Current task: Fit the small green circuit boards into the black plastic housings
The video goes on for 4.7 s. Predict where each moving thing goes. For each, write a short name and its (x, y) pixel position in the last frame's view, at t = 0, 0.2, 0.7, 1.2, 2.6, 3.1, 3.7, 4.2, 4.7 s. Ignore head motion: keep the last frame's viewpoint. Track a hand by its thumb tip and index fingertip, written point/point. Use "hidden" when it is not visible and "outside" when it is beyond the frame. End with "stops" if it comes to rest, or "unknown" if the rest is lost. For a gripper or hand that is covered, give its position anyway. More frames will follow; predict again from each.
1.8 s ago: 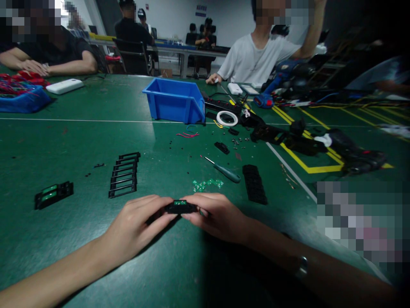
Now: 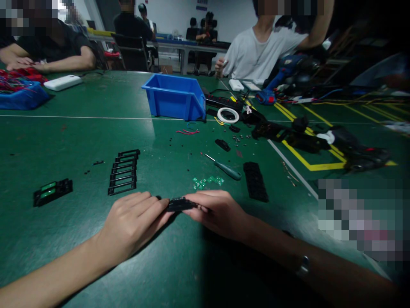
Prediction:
black plastic housing with green circuit boards: (179, 204) (179, 205) (179, 204) (179, 205) (183, 213) (180, 209) (181, 204) (179, 199) (180, 196)
left hand: (167, 213)/(168, 206) (167, 213)/(168, 207) (166, 213)/(169, 205) (165, 213)/(169, 203) (172, 205)/(173, 221) (169, 202)/(172, 218) (170, 199)/(170, 216) (168, 194)/(170, 205) (168, 198)/(176, 193)
right hand: (187, 210)/(188, 214) (188, 210)/(189, 215) (187, 210)/(190, 215) (184, 221)/(193, 219) (189, 229)/(190, 218) (193, 211)/(192, 229) (194, 200)/(197, 226) (191, 197)/(195, 220) (191, 194)/(194, 217)

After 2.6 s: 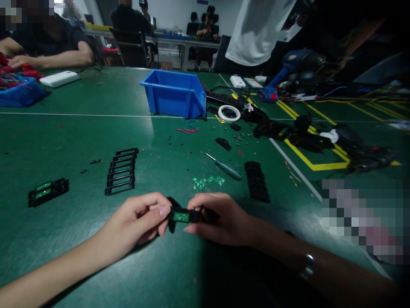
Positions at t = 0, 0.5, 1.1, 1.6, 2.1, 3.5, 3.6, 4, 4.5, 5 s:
black plastic housing with green circuit boards: (182, 216) (179, 211) (179, 206) (177, 200) stops
left hand: (171, 207)/(172, 223) (167, 204)/(171, 220) (168, 200)/(168, 218) (167, 195)/(169, 206) (166, 199)/(175, 194) (168, 200)/(177, 203) (168, 200)/(179, 200) (169, 199)/(180, 195) (168, 198)/(174, 197) (166, 196)/(167, 197)
right hand: (188, 232)/(190, 220) (193, 214)/(192, 232) (194, 202)/(196, 228) (190, 199)/(194, 222) (191, 195)/(194, 219) (192, 197)/(185, 200) (191, 197)/(186, 200) (191, 197)/(192, 210) (190, 198)/(193, 214) (190, 198)/(193, 214)

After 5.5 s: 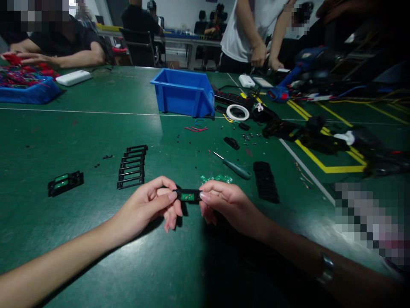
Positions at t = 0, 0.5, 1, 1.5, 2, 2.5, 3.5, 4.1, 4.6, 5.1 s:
black plastic housing with green circuit boards: (188, 196) (188, 196) (188, 197) (188, 196) (187, 204) (188, 207) (43, 197) (48, 196) (45, 196) (44, 199)
left hand: (177, 193)/(178, 195) (177, 192)/(179, 201) (177, 192)/(178, 202) (177, 191)/(184, 197) (185, 222)/(188, 197) (181, 214)/(182, 202) (49, 211)/(60, 199) (53, 207)/(59, 196) (56, 205)/(60, 193) (52, 208)/(58, 199)
right hand: (201, 194)/(201, 203) (201, 194)/(203, 207) (201, 194)/(203, 207) (202, 193)/(203, 208) (200, 199)/(201, 211) (194, 208)/(198, 221) (191, 218)/(188, 214) stops

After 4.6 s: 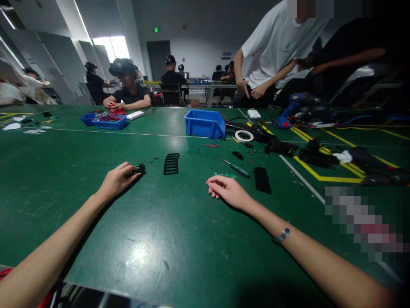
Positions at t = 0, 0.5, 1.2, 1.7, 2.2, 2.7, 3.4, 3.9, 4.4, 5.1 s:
left hand: (139, 175)/(139, 171) (138, 176)/(139, 173) (138, 176)/(139, 174) (138, 176)/(138, 174) (138, 176)/(138, 173) (137, 176)/(138, 174) (137, 176)/(137, 173) (137, 176)/(137, 174) (137, 175)/(138, 171) (178, 182)/(178, 182)

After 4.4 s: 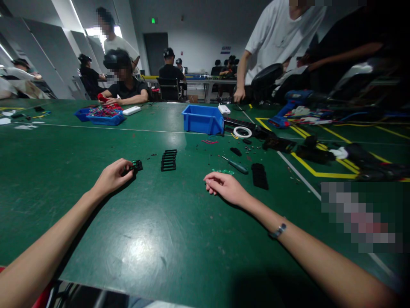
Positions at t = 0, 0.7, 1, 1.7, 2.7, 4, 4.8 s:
empty black plastic housing: (261, 186) (261, 186) (259, 178) hidden (199, 175) stops
left hand: (134, 172)/(134, 168) (175, 178)/(176, 179) (177, 173)/(180, 172) (179, 176)/(185, 174) (195, 177)/(202, 174) (196, 177)/(200, 173) (196, 177)/(199, 171)
right hand: (207, 182)/(205, 184) (211, 178)/(208, 182) (256, 177)/(253, 178) unknown

